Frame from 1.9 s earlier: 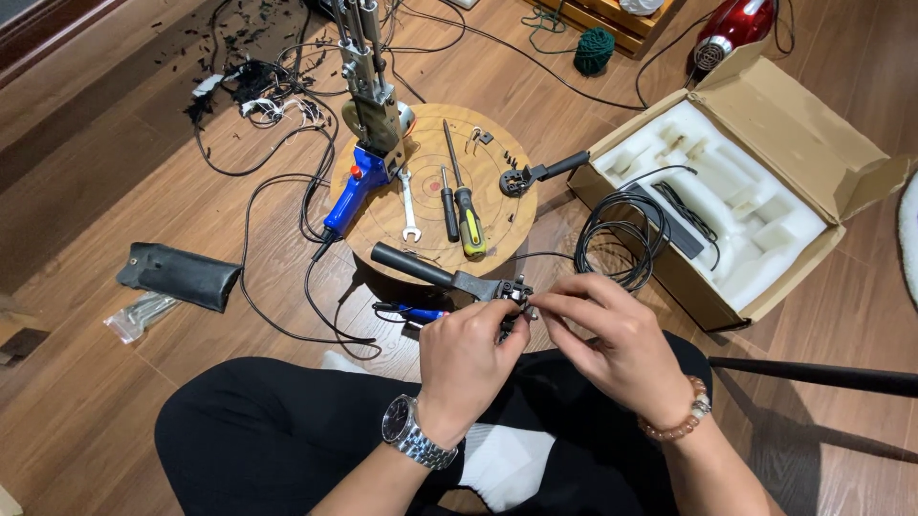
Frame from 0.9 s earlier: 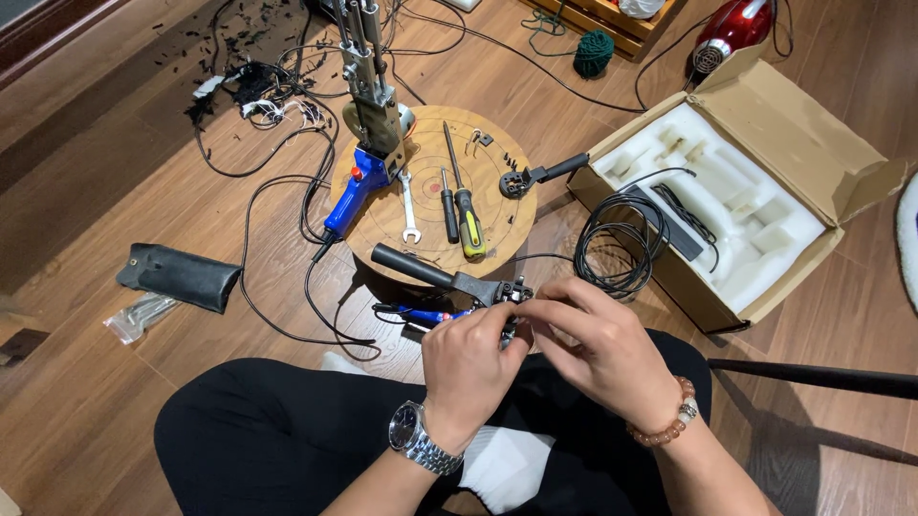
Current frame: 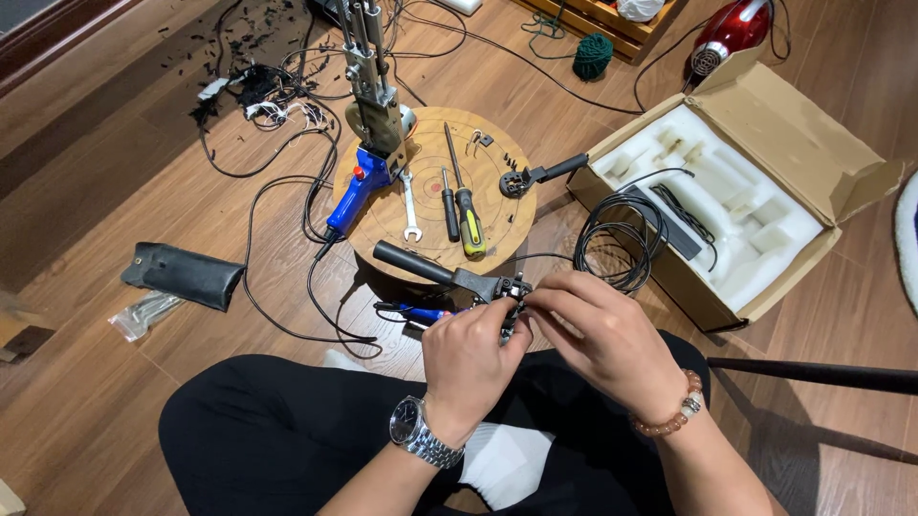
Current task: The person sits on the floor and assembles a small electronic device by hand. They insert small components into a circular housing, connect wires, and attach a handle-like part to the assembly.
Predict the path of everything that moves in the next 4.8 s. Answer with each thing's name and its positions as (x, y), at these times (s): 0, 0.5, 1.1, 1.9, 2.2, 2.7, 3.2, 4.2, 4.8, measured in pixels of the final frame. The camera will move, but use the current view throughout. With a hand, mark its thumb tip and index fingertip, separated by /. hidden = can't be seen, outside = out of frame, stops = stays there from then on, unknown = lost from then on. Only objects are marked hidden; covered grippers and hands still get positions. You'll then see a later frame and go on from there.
left hand: (523, 318)/(512, 304) (517, 329)/(519, 308) (515, 326)/(513, 307) (517, 336)/(515, 309) (515, 328)/(512, 304) stops
right hand: (531, 319)/(528, 300) (533, 324)/(519, 314) (541, 306)/(525, 292) (525, 329)/(513, 310) (549, 309)/(523, 307) (539, 322)/(519, 313) (542, 309)/(524, 308) stops

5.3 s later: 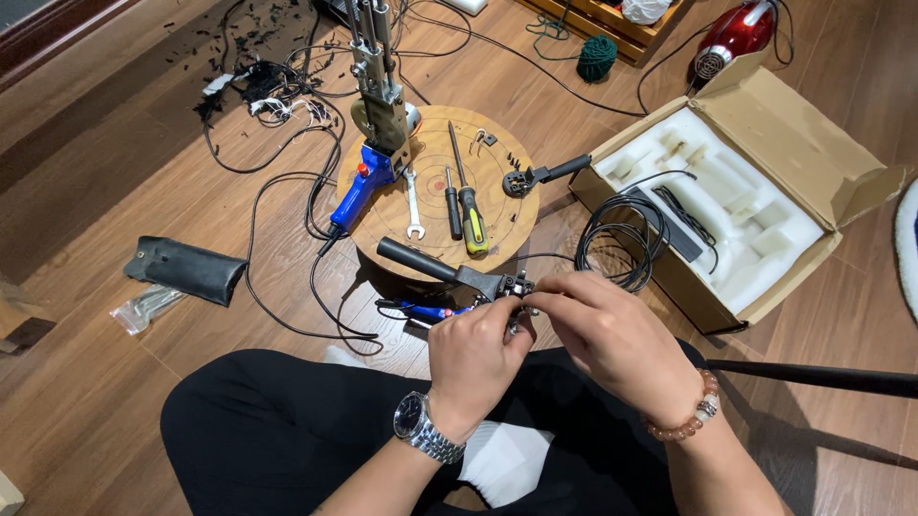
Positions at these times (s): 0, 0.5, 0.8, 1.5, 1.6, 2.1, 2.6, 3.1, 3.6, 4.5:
small black screw: hidden hidden hidden hidden hidden hidden (574, 261) (538, 239) (520, 220) (519, 211)
left hand: (517, 327)/(519, 306) (520, 326)/(518, 308) (515, 322)/(514, 304) (519, 321)/(518, 307) (519, 321)/(518, 307) (518, 323)/(517, 304) (532, 294)/(529, 286) (524, 238)/(523, 232) (473, 232)/(470, 220) (468, 264)/(470, 258)
right hand: (550, 311)/(529, 304) (543, 308)/(521, 296) (535, 316)/(519, 305) (554, 310)/(536, 307) (538, 315)/(525, 303) (543, 311)/(523, 303) (580, 270)/(577, 258) (539, 257)/(539, 237) (530, 219)/(528, 215) (533, 218)/(520, 210)

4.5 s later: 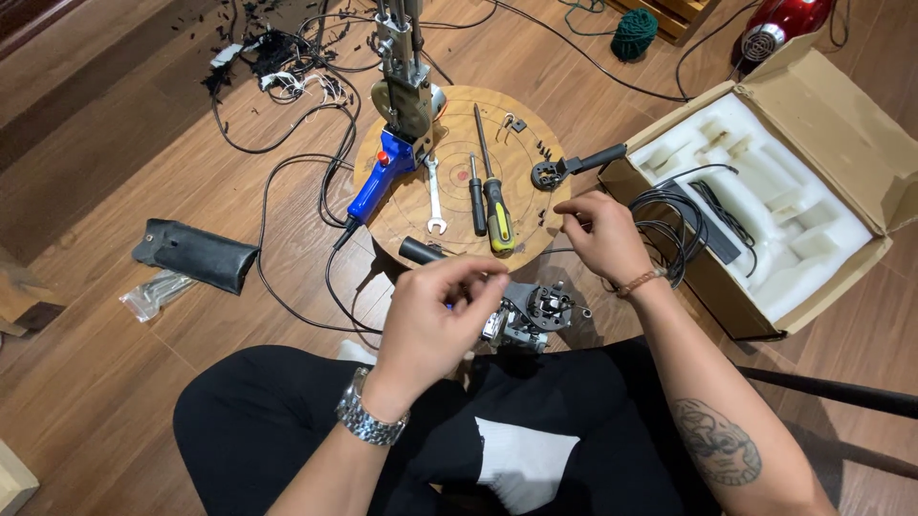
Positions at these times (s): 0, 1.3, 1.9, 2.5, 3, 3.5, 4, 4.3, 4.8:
left hand: (506, 282)/(507, 274) (552, 325)/(535, 293) (557, 318)/(554, 283) (548, 298)/(551, 282) (552, 296)/(560, 286) (556, 296)/(561, 281) (553, 289)/(557, 282) (551, 298)/(557, 270) (550, 289)/(556, 282)
right hand: (567, 219)/(553, 208) (568, 285)/(556, 275) (569, 291)/(543, 281) (557, 304)/(545, 288) (575, 293)/(559, 271) (570, 299)/(551, 288) (568, 298)/(554, 286) (569, 294)/(549, 283) (568, 293)/(553, 276)

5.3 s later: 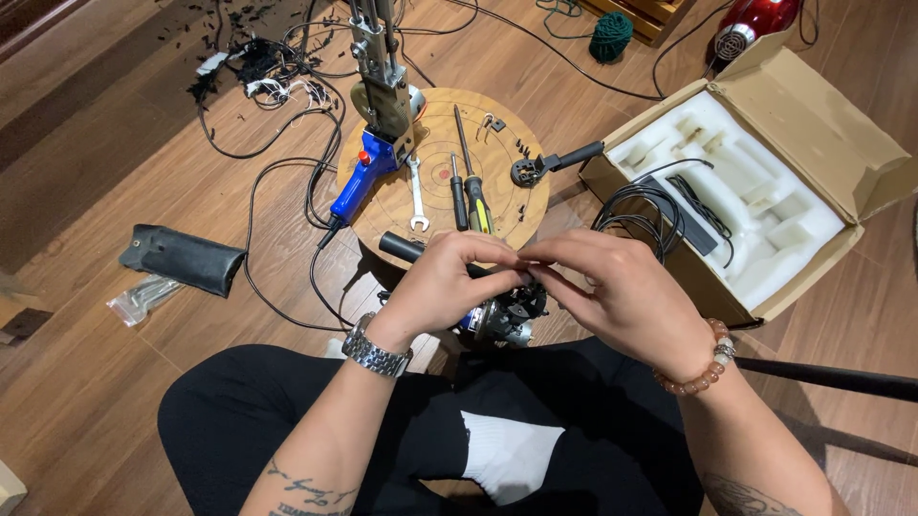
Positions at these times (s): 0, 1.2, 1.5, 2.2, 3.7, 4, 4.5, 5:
left hand: (519, 278)/(535, 273) (524, 278)/(529, 272) (524, 277)/(526, 269) (521, 280)/(526, 272) (510, 295)/(528, 247) (514, 293)/(520, 248) (520, 291)/(525, 249) (520, 286)/(531, 252)
right hand: (536, 274)/(518, 261) (534, 269)/(519, 251) (531, 275)/(516, 262) (527, 268)/(515, 254) (533, 276)/(518, 265) (536, 274)/(515, 254) (554, 252)/(536, 219) (549, 257)/(532, 251)

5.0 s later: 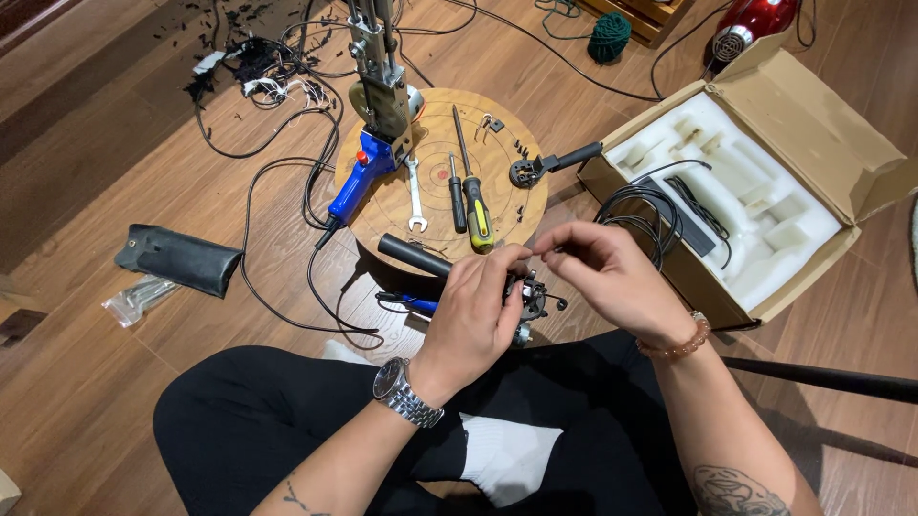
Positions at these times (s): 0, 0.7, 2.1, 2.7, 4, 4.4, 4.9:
small black screw: (536, 255) (526, 273) (530, 206) stops
left hand: (520, 286)/(531, 252) (520, 285)/(522, 262) (484, 291)/(492, 263) (473, 286)/(485, 264) (462, 286)/(473, 264) (463, 287)/(474, 265) (467, 289)/(481, 268)
right hand: (549, 257)/(531, 250) (533, 280)/(521, 279) (533, 210)/(531, 202) (527, 203)/(524, 194) (533, 201)/(531, 195) (533, 198)/(530, 191) (526, 217)/(527, 209)

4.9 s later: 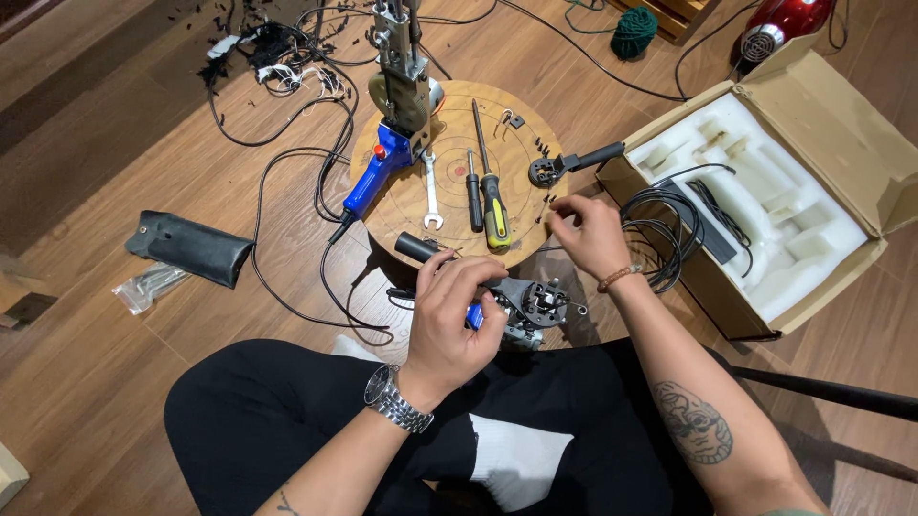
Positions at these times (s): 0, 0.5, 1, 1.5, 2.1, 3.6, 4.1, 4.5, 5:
small black metal bracket: hidden hidden (549, 303) (549, 303) (550, 304) (586, 244) (571, 193) (560, 195) (560, 196)
left hand: (489, 296)/(506, 275) (484, 296)/(500, 278) (521, 326)/(519, 315) (538, 334)/(534, 326) (536, 330)/(525, 320) (553, 334)/(540, 269) stops
right hand: (547, 218)/(548, 210) (550, 212)/(552, 211) (591, 234)/(587, 205) (567, 298)/(578, 254) (564, 289)/(576, 271) (596, 261)/(596, 243) (578, 203)/(584, 193) (569, 204)/(574, 191) (577, 209)/(579, 193)

